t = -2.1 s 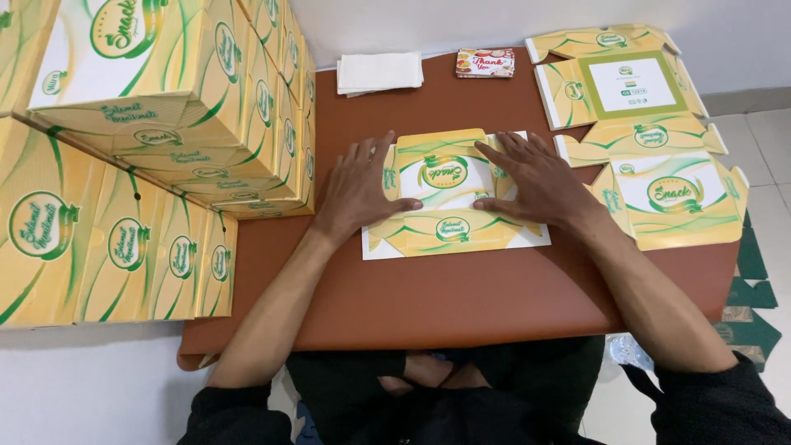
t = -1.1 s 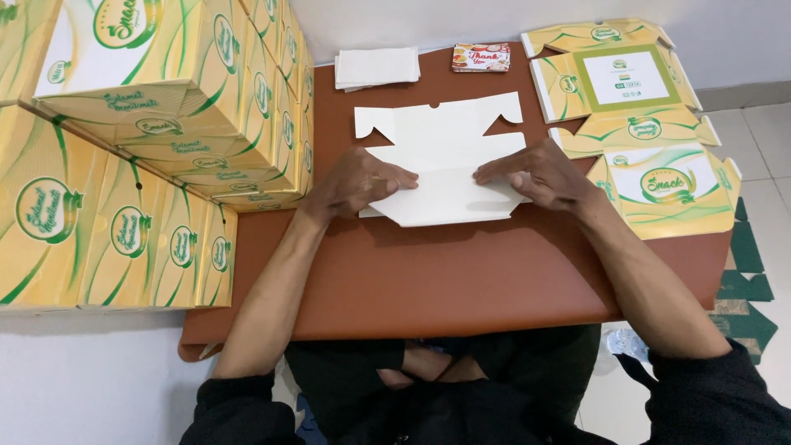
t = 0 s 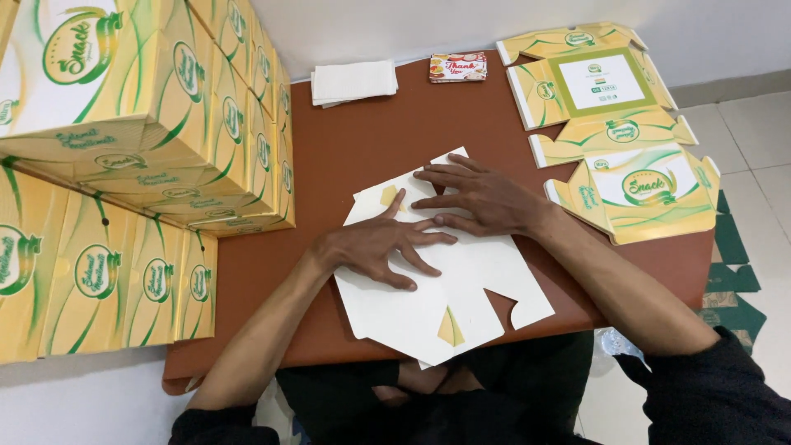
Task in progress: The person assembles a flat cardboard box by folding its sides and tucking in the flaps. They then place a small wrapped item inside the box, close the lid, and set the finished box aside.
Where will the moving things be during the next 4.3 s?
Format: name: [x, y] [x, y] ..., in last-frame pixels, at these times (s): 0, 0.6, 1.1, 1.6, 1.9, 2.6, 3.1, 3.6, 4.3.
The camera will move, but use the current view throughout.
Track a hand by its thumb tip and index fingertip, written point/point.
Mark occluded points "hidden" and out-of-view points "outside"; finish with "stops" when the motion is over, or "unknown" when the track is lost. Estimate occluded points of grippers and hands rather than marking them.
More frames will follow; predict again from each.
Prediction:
yellow cardboard snack box: [442, 262] [429, 218] [424, 205] [415, 201] stops
left hand: [415, 291]/[442, 280] [387, 224]/[413, 199] [373, 176]/[390, 161] [357, 158]/[376, 144] [357, 158]/[379, 143] [362, 157]/[388, 141] [338, 135]/[334, 150] [358, 182]/[344, 187] [386, 174]/[375, 166]
right hand: [438, 220]/[415, 209] [454, 197]/[489, 204] [450, 194]/[446, 172] [454, 180]/[458, 146] [456, 166]/[462, 143] [477, 140]/[475, 137] [437, 189]/[417, 167] [433, 205]/[426, 187] [433, 204]/[427, 188]

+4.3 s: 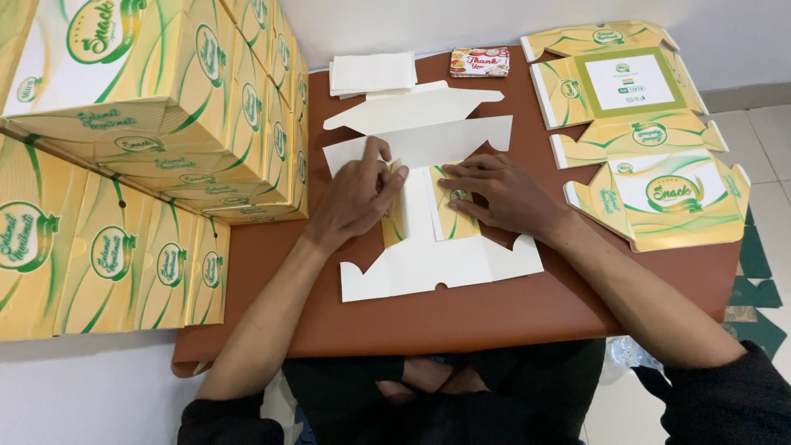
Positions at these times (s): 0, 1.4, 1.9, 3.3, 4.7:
yellow cardboard snack box: [426, 195] [436, 201] [515, 178] [460, 140] [450, 133]
left hand: [403, 170]/[392, 162] [369, 203]/[371, 171] [447, 249]/[457, 209] [430, 191]/[428, 183] [436, 189]/[440, 172]
right hand: [448, 203]/[444, 187] [554, 113]/[521, 119] [671, 52]/[676, 73] [468, 181]/[460, 174] [483, 174]/[480, 167]

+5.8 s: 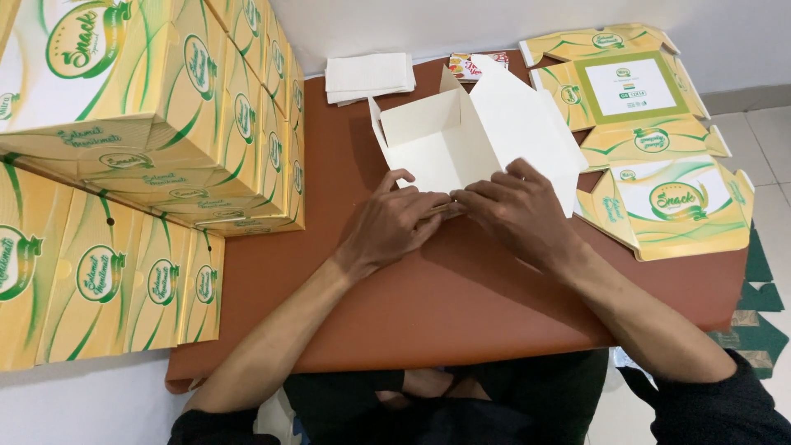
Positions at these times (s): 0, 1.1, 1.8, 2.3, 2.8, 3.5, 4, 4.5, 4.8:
yellow cardboard snack box: [447, 148] [443, 186] [420, 157] [424, 148] [420, 146] [423, 148] [433, 152] [437, 155] [453, 181]
left hand: [444, 213]/[447, 202] [418, 240]/[424, 233] [431, 217]/[434, 185] [387, 209]/[423, 197] [407, 182]/[406, 176] [431, 196]/[441, 182] [435, 202]/[448, 196] [438, 205]/[455, 195] [417, 228]/[431, 230]
right hand: [459, 206]/[463, 201] [519, 144]/[506, 140] [468, 202]/[480, 199] [468, 184]/[473, 173] [456, 194]/[467, 179] [454, 198]/[453, 191] [465, 219]/[457, 211] [469, 209]/[467, 206] [515, 163]/[512, 157]

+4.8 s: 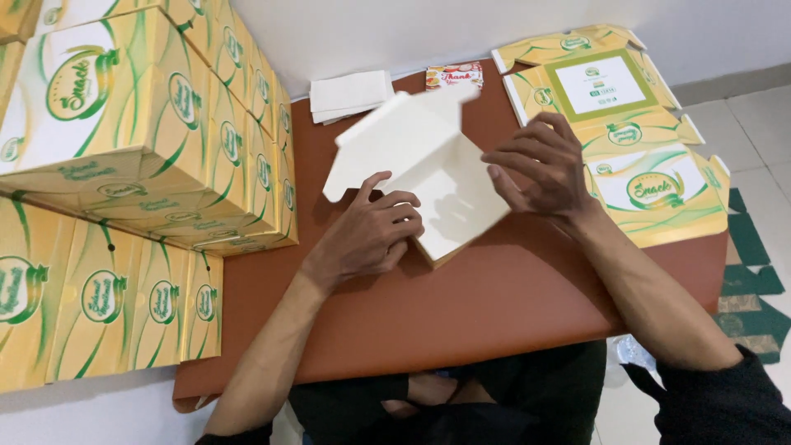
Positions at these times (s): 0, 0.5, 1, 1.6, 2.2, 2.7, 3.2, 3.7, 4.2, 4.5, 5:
yellow cardboard snack box: [433, 188] [444, 202] [450, 198] [443, 191] [444, 186] [446, 183] [447, 186] [440, 188] [439, 188] [436, 185] [445, 188]
red and white thank-you card: [454, 75] [454, 75] [454, 75] [454, 75] [448, 76] [447, 76] [433, 116] [410, 186] [395, 197] stops
left hand: [403, 235]/[415, 236] [386, 224]/[388, 230] [395, 214]/[398, 225] [387, 211]/[402, 214] [390, 207]/[409, 199] [391, 212]/[412, 200] [393, 220]/[417, 203] [389, 218]/[413, 202] [389, 216]/[407, 204] stops
right hand: [487, 166]/[485, 160] [481, 169]/[479, 164] [482, 167]/[478, 154] [463, 90]/[449, 68] [458, 87]/[450, 79] [457, 89]/[453, 84] unknown

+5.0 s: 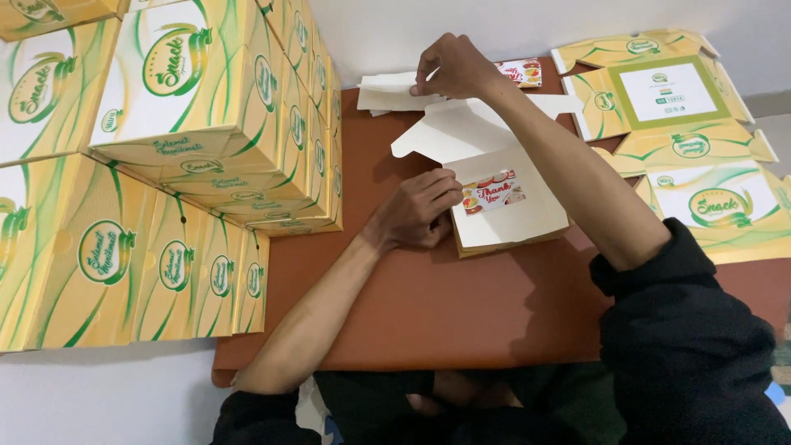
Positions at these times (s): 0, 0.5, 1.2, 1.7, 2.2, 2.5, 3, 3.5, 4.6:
yellow cardboard snack box: [501, 188] [499, 187] [504, 192] [491, 192] [475, 174] [469, 170] [476, 176] [478, 178] [473, 158]
white paper napkin: [402, 91] [478, 131] [502, 185] [502, 185] [502, 185] [502, 185] [502, 185] [502, 185] hidden
left hand: [442, 209]/[457, 200] [445, 211]/[458, 204] [436, 182]/[457, 180] [423, 148]/[418, 124] [407, 145]/[382, 106] [409, 147]/[406, 114] [429, 166]/[426, 139] [432, 176]/[428, 143] [447, 192]/[458, 164]
right hand: [413, 91]/[423, 86] [501, 167]/[504, 152] [521, 147]/[515, 128] [557, 108]/[560, 97] [561, 125]/[609, 76] [544, 137]/[544, 98] [518, 159]/[525, 115] [520, 160]/[524, 127] [506, 175]/[497, 158]

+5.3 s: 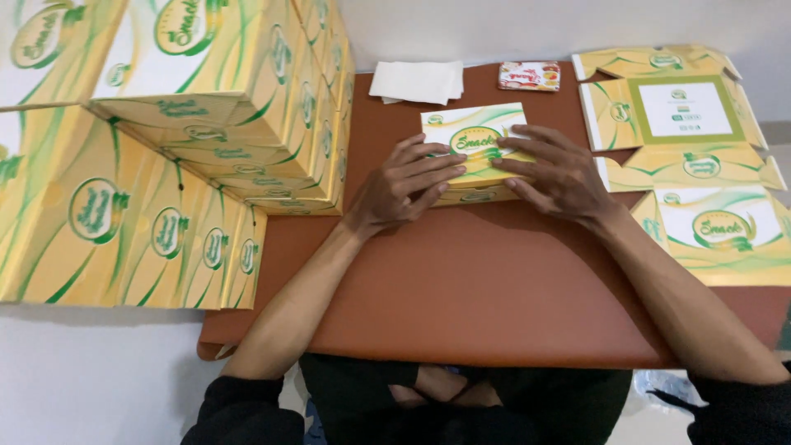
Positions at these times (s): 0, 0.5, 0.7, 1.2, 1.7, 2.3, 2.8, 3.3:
yellow cardboard snack box: [476, 153] [476, 155] [476, 155] [475, 154] [478, 151] [472, 152] [474, 107] outside
left hand: [447, 184]/[465, 172] [443, 181]/[460, 172] [442, 179]/[460, 169] [439, 177]/[457, 168] [451, 201]/[468, 171] [460, 191]/[475, 175] [476, 175]/[491, 141] outside
right hand: [505, 178]/[493, 165] [513, 174]/[493, 167] [528, 165]/[494, 160] [512, 179]/[493, 161] [493, 193]/[482, 172] [488, 186]/[475, 169] [543, 168]/[568, 110] [517, 162]/[523, 118]

